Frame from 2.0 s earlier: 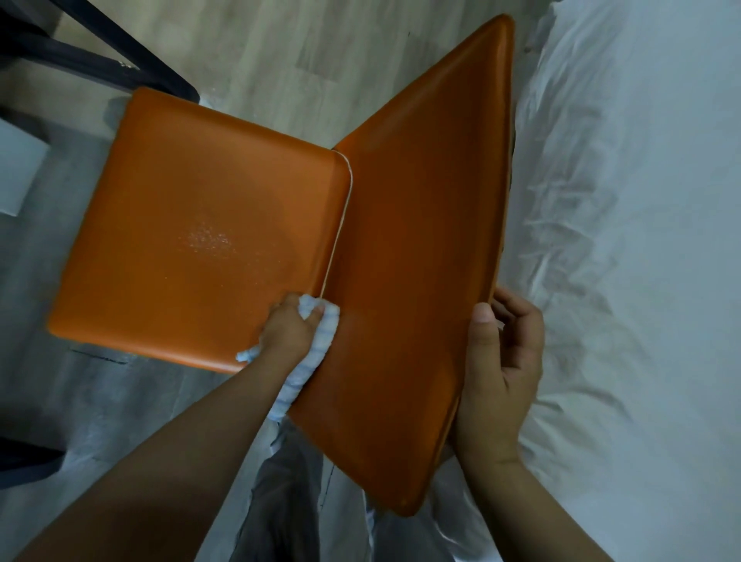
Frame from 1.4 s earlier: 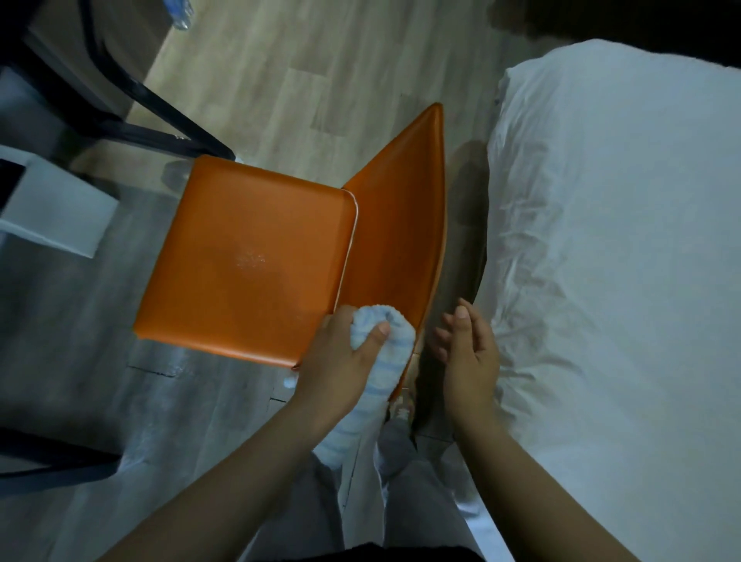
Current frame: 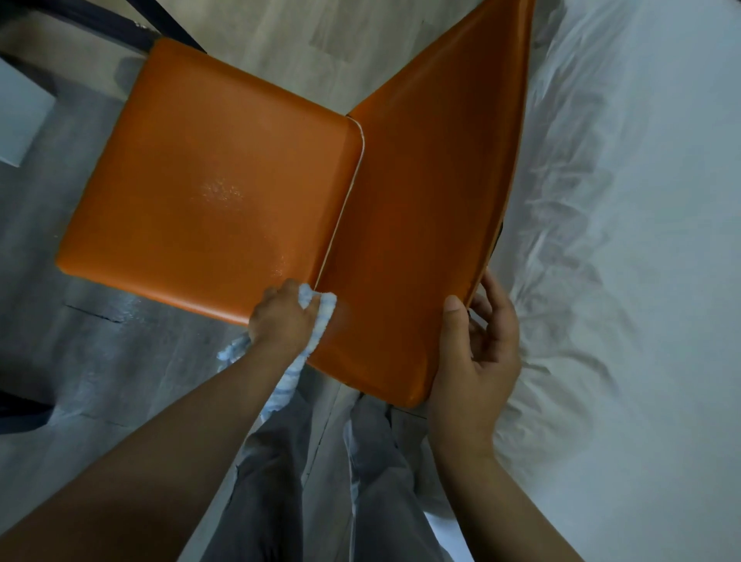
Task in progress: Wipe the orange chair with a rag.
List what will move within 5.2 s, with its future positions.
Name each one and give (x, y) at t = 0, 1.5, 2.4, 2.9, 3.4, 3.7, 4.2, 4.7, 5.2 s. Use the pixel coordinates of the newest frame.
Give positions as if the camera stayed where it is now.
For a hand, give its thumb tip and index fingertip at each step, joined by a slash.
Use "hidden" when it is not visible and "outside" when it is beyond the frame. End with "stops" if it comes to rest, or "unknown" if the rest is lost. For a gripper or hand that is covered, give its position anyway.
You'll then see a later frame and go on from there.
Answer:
light blue striped rag: (295, 348) (141, 407) outside (207, 187) (296, 135) (323, 137) (331, 142) (285, 123) (168, 83)
left hand: (315, 293)/(294, 291) (95, 252)/(107, 289) outside (52, 176)/(57, 164) (195, 171)/(195, 150) (194, 175)/(193, 155) (198, 186)/(198, 165) (179, 182)/(185, 163) (109, 173)/(118, 147)
right hand: (459, 301)/(486, 267) (165, 386)/(237, 247) outside (203, 169)/(228, 121) (294, 127)/(307, 91) (322, 133)/(330, 93) (317, 131)/(338, 106) (262, 109)/(280, 84) (140, 75)/(146, 41)

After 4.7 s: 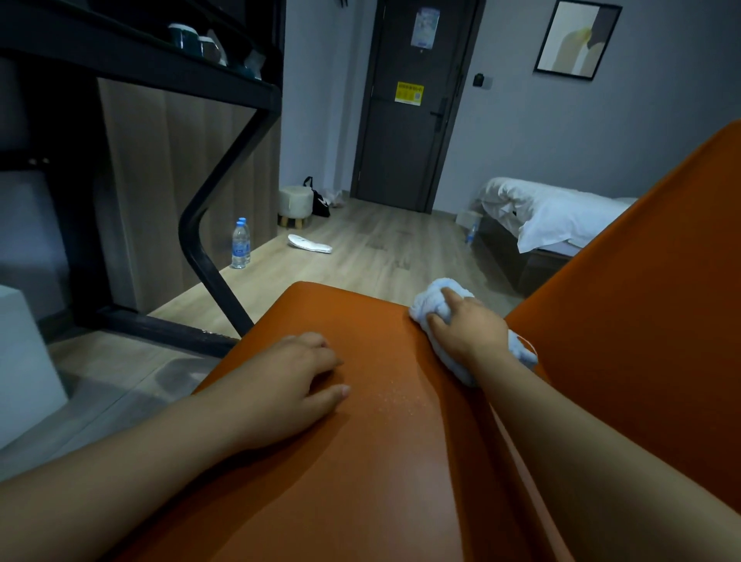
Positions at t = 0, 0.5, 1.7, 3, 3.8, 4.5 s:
light blue striped rag: (452, 327) (318, 297) (482, 311) (472, 364) (343, 326) (320, 286)
left hand: (359, 381)/(355, 363) (243, 375)/(255, 350) (332, 385)/(331, 353) (341, 421)/(339, 385) (270, 402)/(278, 359) (266, 398)/(276, 360)
right hand: (430, 311)/(443, 290) (295, 287)/(308, 262) (486, 305)/(479, 295) (455, 348)/(470, 318) (325, 314)/(335, 280) (317, 275)/(322, 241)

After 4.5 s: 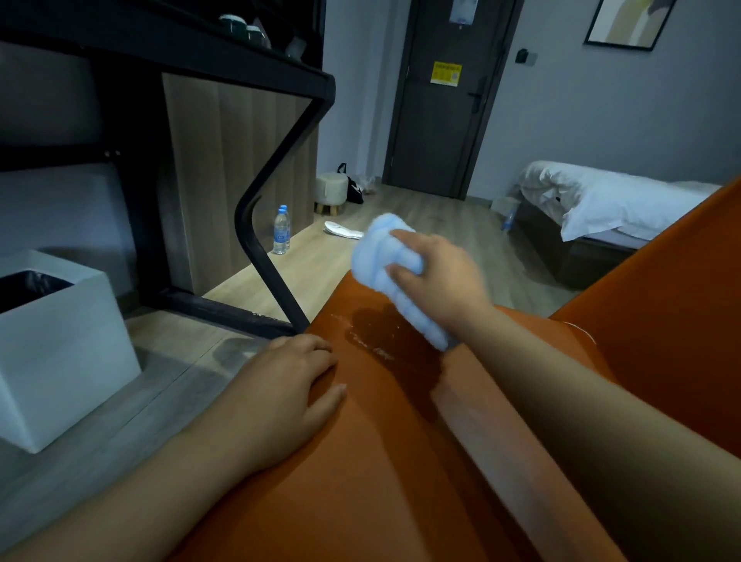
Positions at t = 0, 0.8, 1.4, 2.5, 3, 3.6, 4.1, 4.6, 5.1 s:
light blue striped rag: (391, 272) (588, 382) (569, 379) (371, 316) (336, 299) (640, 415) (626, 446) (556, 411) (468, 375)
left hand: (355, 375)/(356, 341) (456, 429)/(434, 392) (456, 432)/(439, 392) (333, 426)/(339, 377) (331, 421)/(336, 375) (462, 479)/(458, 425) (459, 498)/(453, 446) (398, 479)/(395, 418) (332, 478)/(331, 414)
right hand: (390, 262)/(392, 229) (574, 371)/(593, 333) (553, 366)/(573, 328) (356, 304)/(369, 265) (325, 287)/(331, 254) (635, 408)/(643, 361) (600, 426)/(626, 381) (528, 401)/(550, 349) (447, 363)/(464, 319)

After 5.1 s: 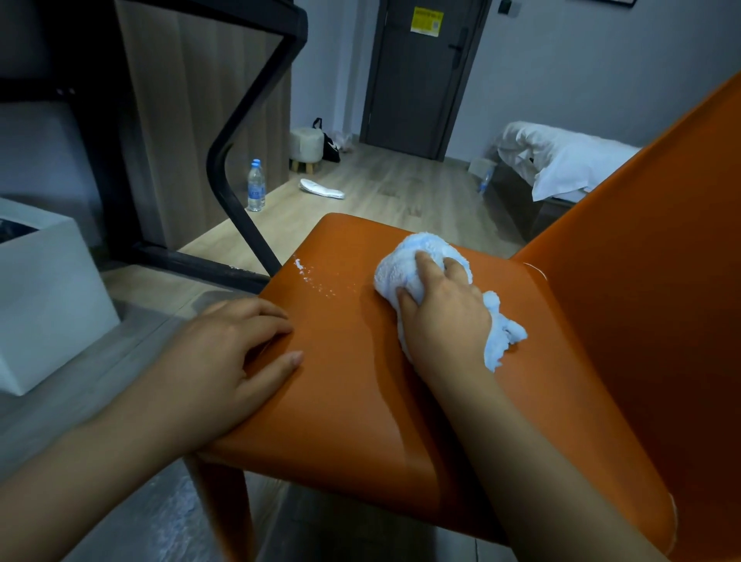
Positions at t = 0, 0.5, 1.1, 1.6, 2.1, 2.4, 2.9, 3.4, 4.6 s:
light blue striped rag: (428, 292) (346, 264) (340, 266) (477, 279) (614, 376) (594, 380) (527, 357) (410, 318) (602, 402)
left hand: (310, 352)/(308, 319) (296, 353)/(307, 321) (295, 356)/(306, 323) (328, 343)/(302, 329) (405, 398)/(367, 343) (394, 388)/(367, 349) (344, 393)/(334, 356) (246, 362)/(231, 329) (361, 382)/(347, 338)
right hand: (410, 281)/(426, 245) (322, 251)/(339, 217) (346, 267)/(351, 212) (483, 280)/(486, 230) (633, 379)/(642, 321) (581, 394)/(612, 339) (497, 376)/(530, 316) (377, 328)/(409, 273) (613, 424)/(626, 350)

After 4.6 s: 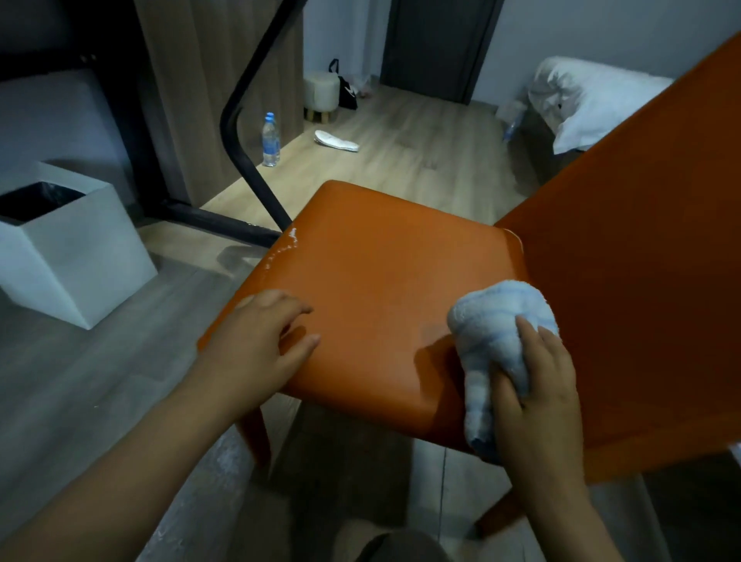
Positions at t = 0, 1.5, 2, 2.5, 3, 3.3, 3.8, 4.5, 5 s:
light blue striped rag: (498, 348) (290, 309) (268, 316) (294, 315) (295, 313) (287, 285) (318, 183) (347, 177) (349, 194)
left hand: (322, 327)/(318, 296) (203, 296)/(192, 278) (201, 263)/(194, 247) (334, 338)/(290, 253) (308, 325)/(288, 262) (291, 296)/(279, 244) (324, 181)/(312, 146) (355, 171)/(340, 141) (362, 191)/(342, 167)
right hand: (502, 363)/(522, 312) (249, 338)/(281, 273) (278, 313)/(295, 261) (392, 298)/(389, 271) (374, 264)/(384, 245) (376, 266)/(384, 249) (397, 221)/(400, 215) (393, 213)/(399, 208) (392, 212)/(398, 207)

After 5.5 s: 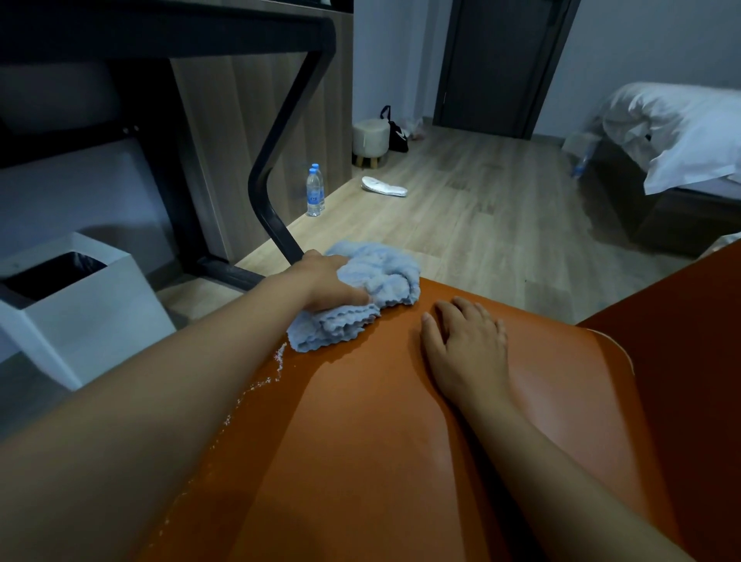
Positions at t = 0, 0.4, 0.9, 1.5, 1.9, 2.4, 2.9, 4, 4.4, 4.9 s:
light blue striped rag: (357, 292) (332, 314) (307, 344) (265, 397) (234, 434) (187, 497) outside outside outside hidden
left hand: (371, 296)/(343, 256) (349, 321)/(324, 279) (317, 354)/(298, 303) (279, 409)/(270, 343) (247, 449)/(241, 370) (196, 519)/(196, 423) outside/(73, 452) outside outside unknown
right hand: (428, 316)/(436, 304) (429, 316)/(437, 306) (429, 314)/(438, 306) (426, 315)/(436, 311) (390, 350)/(396, 332) (354, 423)/(371, 385) (355, 424)/(371, 387) (354, 426)/(371, 386) (339, 457)/(354, 400) unknown

